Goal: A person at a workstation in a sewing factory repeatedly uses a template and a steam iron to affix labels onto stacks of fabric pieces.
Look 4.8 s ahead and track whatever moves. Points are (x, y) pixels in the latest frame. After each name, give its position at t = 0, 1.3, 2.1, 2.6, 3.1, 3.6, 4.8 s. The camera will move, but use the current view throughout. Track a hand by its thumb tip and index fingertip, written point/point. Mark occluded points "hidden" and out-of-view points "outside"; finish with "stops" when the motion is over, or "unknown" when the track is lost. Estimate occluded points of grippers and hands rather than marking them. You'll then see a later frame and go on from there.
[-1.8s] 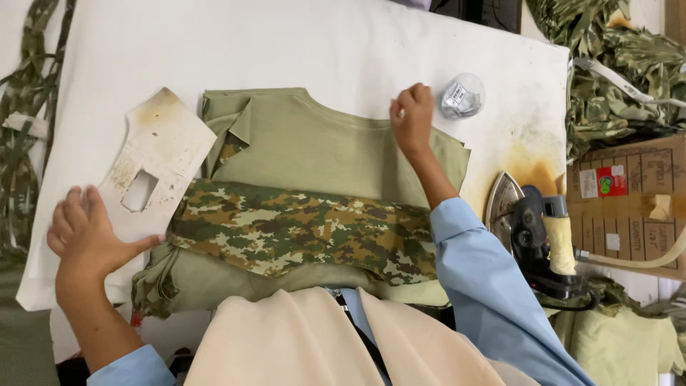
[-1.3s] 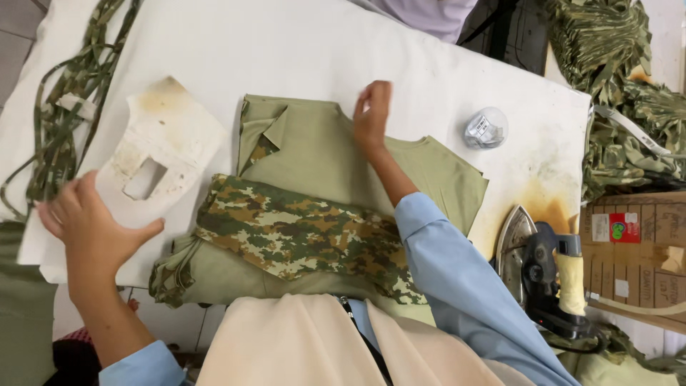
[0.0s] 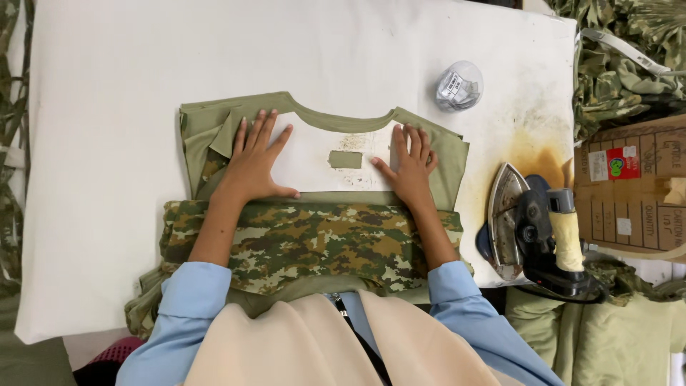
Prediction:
small white printed label: hidden hidden hidden hidden hidden (471, 87) (400, 120)
right hand: (370, 159)/(396, 128) (375, 157)/(395, 130) (374, 157)/(396, 130) (478, 76)/(477, 72) (456, 99)/(463, 76) (461, 101)/(470, 81) (401, 139)/(401, 122)

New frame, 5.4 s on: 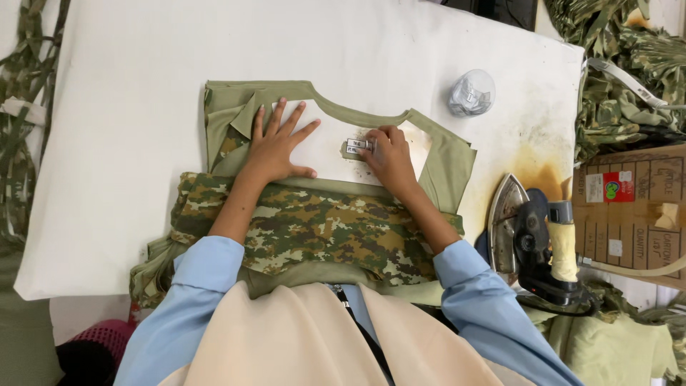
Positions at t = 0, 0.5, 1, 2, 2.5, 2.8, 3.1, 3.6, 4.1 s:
white card template with cutout: (342, 147) (342, 150) (341, 149) (341, 149) (343, 150) (340, 148) (342, 149) (330, 150) (314, 149)
steam iron: (536, 240) (536, 240) (536, 240) (536, 240) (536, 240) (531, 236) (531, 231) (395, 155) (377, 154)
left hand: (317, 179)/(318, 124) (316, 179)/(318, 124) (316, 179)/(317, 125) (317, 180)/(317, 124) (317, 180)/(318, 124) (314, 172)/(318, 119) (316, 173)/(318, 119) (315, 179)/(317, 123) (294, 132)/(293, 105)
right hand: (361, 151)/(369, 137) (356, 173)/(354, 156) (354, 175)/(357, 153) (354, 175)/(357, 153) (416, 170)/(421, 154) (568, 204)/(580, 212) (539, 203)/(550, 216) (387, 166)/(403, 140) (365, 163)/(376, 136)

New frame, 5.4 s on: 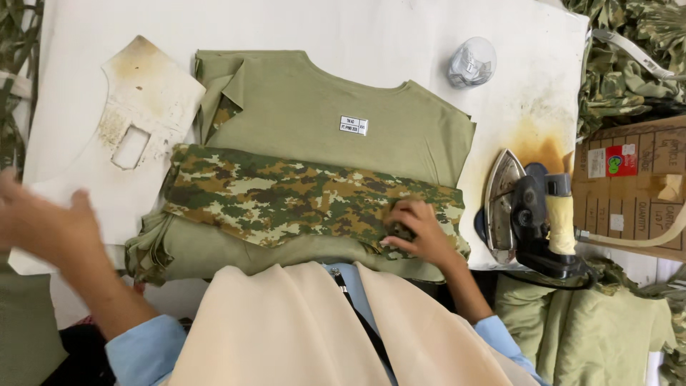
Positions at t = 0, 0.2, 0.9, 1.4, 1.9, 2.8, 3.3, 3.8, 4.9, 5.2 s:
white card template with cutout: (120, 157) (120, 157) (120, 157) (120, 157) (120, 157) (104, 167) (96, 56) (331, 125) stops
green and camouflage fabric piece: (316, 200) (319, 206) (314, 200) (327, 184) (330, 123) (333, 92) stops
right hand: (390, 238)/(393, 215) (382, 227)/(385, 223) (384, 219)/(393, 228) (467, 206)/(458, 195) (406, 107)/(413, 100) (421, 135)/(437, 113) (457, 146)/(464, 131) (377, 136)/(390, 105) stops

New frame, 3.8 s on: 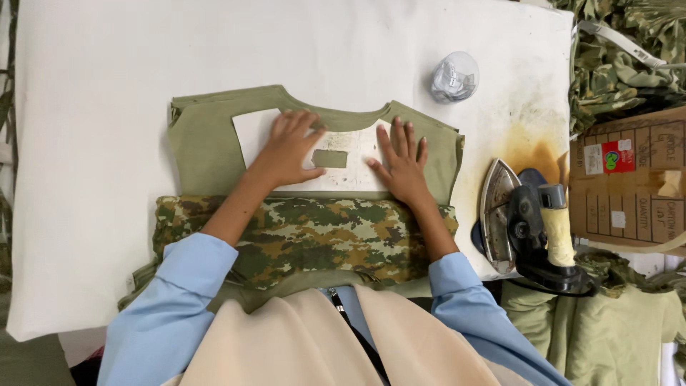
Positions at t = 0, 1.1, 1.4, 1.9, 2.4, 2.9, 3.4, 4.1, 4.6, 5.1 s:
small white printed label: hidden hidden hidden hidden hidden hidden (467, 57) (337, 159) stops
left hand: (322, 175)/(323, 131) (285, 193)/(272, 124) (285, 193)/(271, 123) (289, 191)/(276, 125) (292, 190)/(289, 134) (296, 189)/(288, 130) stops
right hand: (365, 161)/(376, 128) (369, 161)/(381, 130) (369, 163)/(380, 131) (370, 161)/(383, 131) (373, 157)/(384, 130) (431, 106)/(432, 104) (460, 65)/(465, 61) (336, 180)/(333, 162) stops

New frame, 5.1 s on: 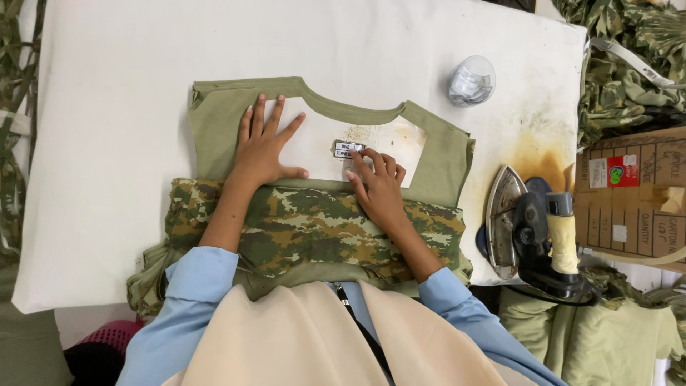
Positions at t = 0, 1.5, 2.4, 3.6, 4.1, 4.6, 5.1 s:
white card template with cutout: (333, 148) (332, 148) (307, 143) (130, 186) (137, 195) stops
steam iron: (536, 233) (530, 228) (372, 152) (541, 228) stops
left hand: (309, 178)/(303, 116) (307, 176)/(301, 113) (286, 139)/(281, 102) (44, 229)/(27, 236) (363, 260)/(362, 240) (364, 250)/(368, 239) (405, 250)/(400, 256)
right hand: (350, 174)/(351, 152) (551, 204)/(554, 223) (363, 159)/(381, 134) (469, 220)/(481, 212) (393, 232)/(396, 239) (387, 236)/(398, 241) (396, 227)/(403, 237)

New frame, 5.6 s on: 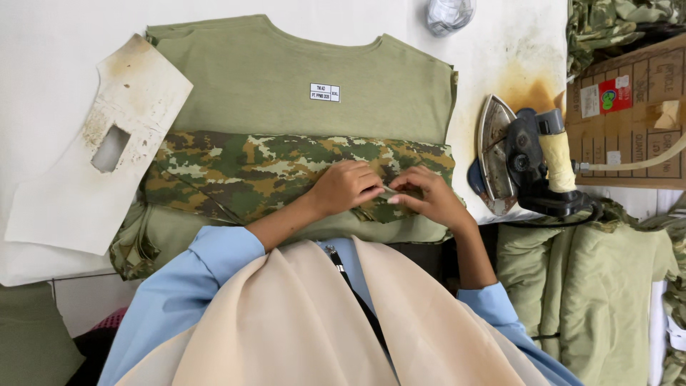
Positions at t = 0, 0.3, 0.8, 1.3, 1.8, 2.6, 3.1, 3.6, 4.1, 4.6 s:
white card template with cutout: (98, 160) (98, 160) (98, 160) (98, 160) (98, 160) (98, 160) (79, 165) (49, 88) (318, 103) (308, 93)
green and camouflage fabric piece: (298, 177) (298, 177) (298, 175) (299, 174) (317, 109) (309, 95) stops
left hand: (383, 188)/(376, 187) (385, 193)/(379, 191) (384, 209)/(386, 190) (372, 185)/(378, 173) (194, 93)/(195, 95) (287, 101)/(262, 64) (135, 76)/(103, 59) (62, 59)/(9, 4) (326, 100)/(323, 68) (283, 130)/(263, 49)
right hand: (391, 198)/(392, 187) (393, 195)/(392, 186) (387, 208)/(408, 197) (407, 172)/(405, 169) (433, 72)/(443, 73) (377, 102)/(403, 68) (398, 91)/(401, 75) (459, 87)/(458, 75) (414, 84)/(427, 79) (356, 104)/(378, 61)

